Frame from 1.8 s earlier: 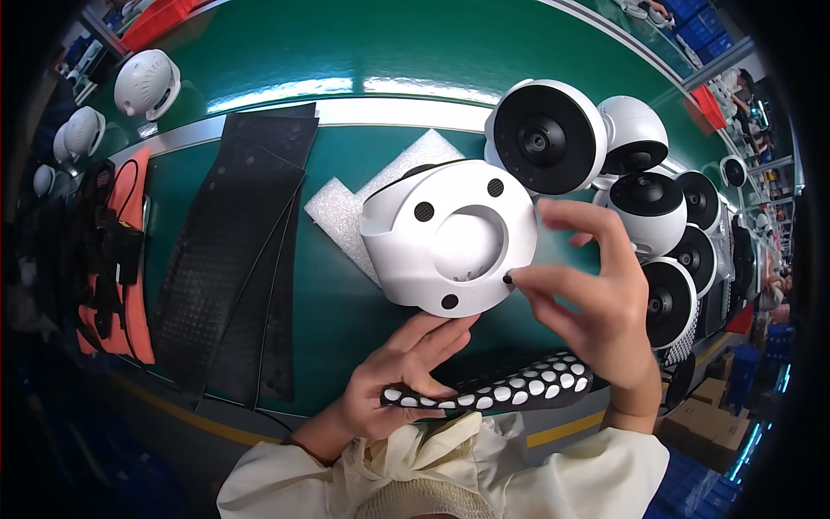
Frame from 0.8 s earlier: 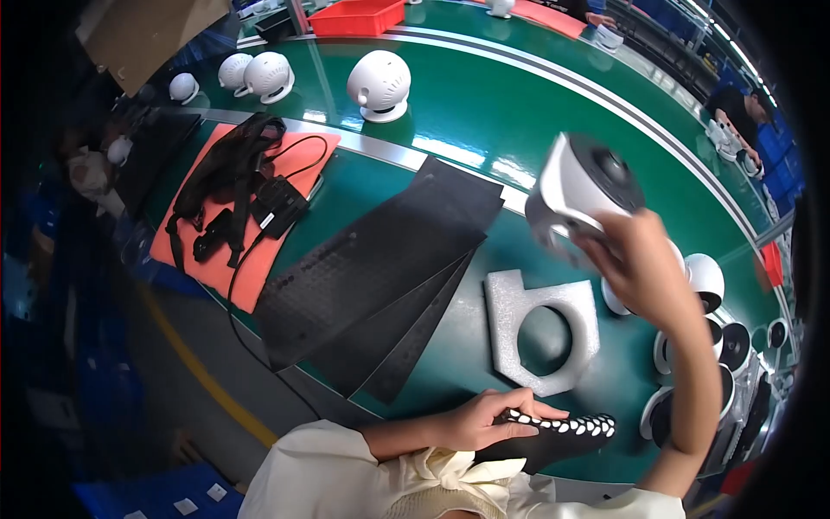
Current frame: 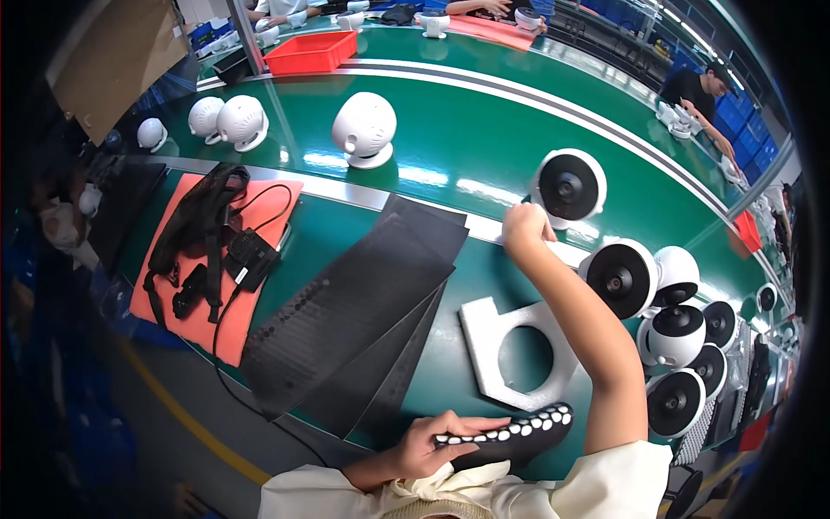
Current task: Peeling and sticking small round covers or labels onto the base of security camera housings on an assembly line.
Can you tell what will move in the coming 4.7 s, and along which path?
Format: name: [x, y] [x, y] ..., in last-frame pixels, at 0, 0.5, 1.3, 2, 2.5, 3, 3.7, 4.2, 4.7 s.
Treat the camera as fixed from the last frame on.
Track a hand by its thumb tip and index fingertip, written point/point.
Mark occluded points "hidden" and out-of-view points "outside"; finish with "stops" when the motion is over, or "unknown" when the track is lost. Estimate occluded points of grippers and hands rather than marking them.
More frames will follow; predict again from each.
white dome camera housing: [364, 128] [383, 128] [569, 298] [548, 336] stops
black sheet of round stickers: [508, 437] [464, 403] [525, 459] [523, 433] [514, 432] [517, 423] [512, 417] [525, 420] hidden
left hand: [474, 444]/[464, 436] [424, 412]/[415, 410] [494, 460]/[487, 437] [502, 444]/[498, 426] [511, 440]/[500, 428] [512, 430]/[503, 417] [504, 419]/[497, 412] [504, 422]/[496, 414] unknown
right hand: [525, 233]/[528, 228] [397, 181]/[388, 160] [600, 298]/[573, 287] [554, 437]/[569, 427] [545, 438]/[538, 418] [549, 426]/[541, 401] [530, 418]/[532, 406] [562, 313]/[561, 279] [565, 327]/[552, 313]

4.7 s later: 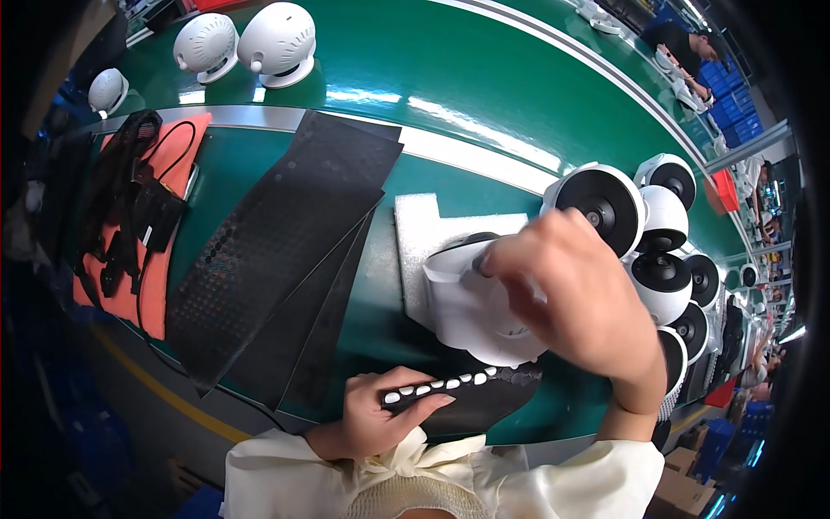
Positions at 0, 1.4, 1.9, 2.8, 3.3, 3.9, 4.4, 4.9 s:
white dome camera housing: [482, 298] [482, 298] [482, 298] [482, 298] [482, 298] [482, 298] [457, 277] [303, 50]
black sheet of round stickers: hidden [455, 411] [462, 407] [464, 410] [478, 400] [469, 396] [476, 421] [427, 398]
right hand: [527, 286]/[507, 271] [507, 419]/[523, 378] [525, 396]/[519, 371] [520, 375]/[502, 373] [567, 345]/[568, 337] [568, 371]/[553, 328] [486, 339]/[493, 329] [281, 116]/[287, 114]

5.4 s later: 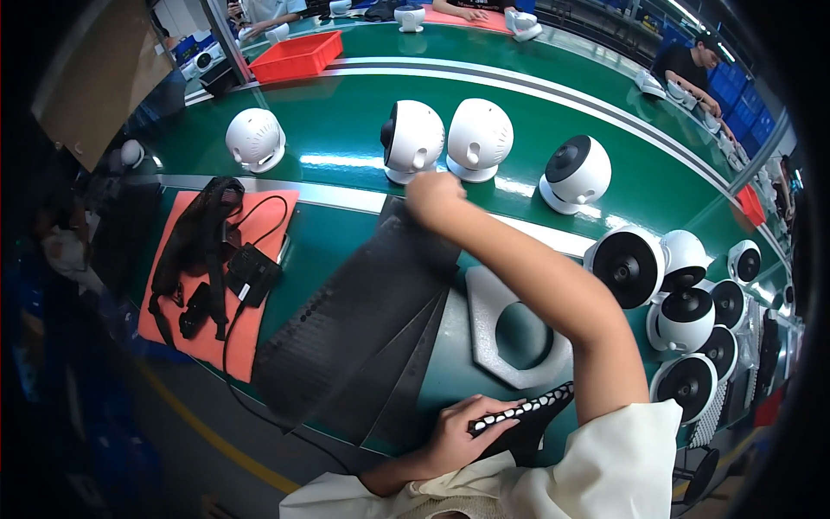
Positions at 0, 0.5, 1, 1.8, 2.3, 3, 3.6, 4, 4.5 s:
white dome camera housing: [480, 138] [526, 150] [546, 339] [560, 340] stops
black sheet of round stickers: [525, 422] [528, 429] [527, 437] [544, 435] [543, 419] [535, 421] stops
left hand: [512, 422]/[511, 405] [516, 424]/[514, 411] [505, 443]/[504, 426] [513, 434]/[497, 420] [511, 425]/[498, 414] [505, 418]/[496, 409] [502, 420]/[493, 411] stops
right hand: [426, 199]/[431, 200] [505, 149]/[513, 157] [600, 330]/[576, 349] [582, 439]/[586, 425] [603, 418]/[597, 396] [580, 336]/[580, 297] [611, 308]/[611, 303] [605, 312]/[605, 308] [603, 319]/[605, 308]

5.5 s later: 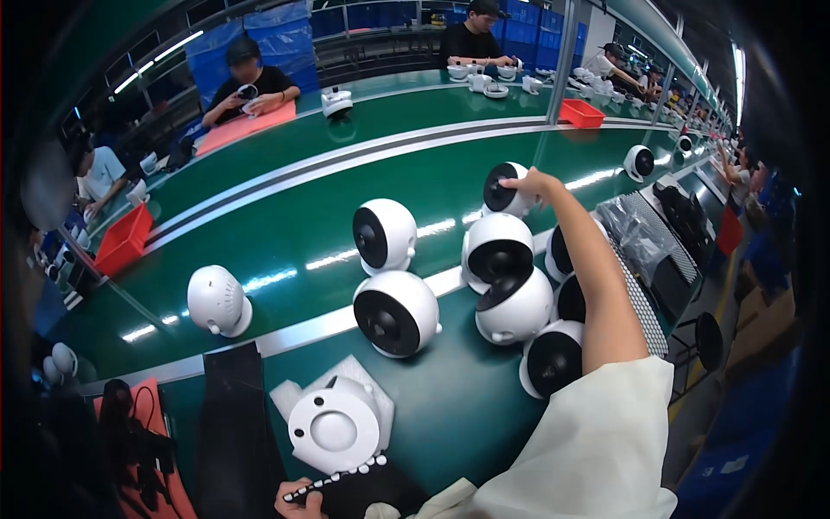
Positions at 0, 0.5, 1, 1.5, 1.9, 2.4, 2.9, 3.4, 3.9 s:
white dome camera housing: [510, 189] [543, 153] [625, 214] [623, 225] [581, 266] stops
black sheet of round stickers: [353, 490] [354, 482] [362, 480] [358, 486] [380, 492] [371, 508] [386, 493] [377, 493] [378, 490]
left hand: [314, 484]/[305, 480] [313, 488]/[305, 486] [310, 489]/[300, 481] [318, 493]/[306, 489] [361, 506]/[336, 492] [367, 508]/[350, 504] [364, 504]/[354, 500] [359, 490]/[353, 489] [358, 488]/[354, 486]
right hand: [500, 184]/[532, 175] [558, 129]/[551, 140] [631, 203]/[636, 185] [626, 219]/[637, 201] [458, 477]/[443, 458] [401, 500]/[378, 485] [366, 441]/[345, 419] [369, 453]/[338, 440] [376, 455]/[345, 447]

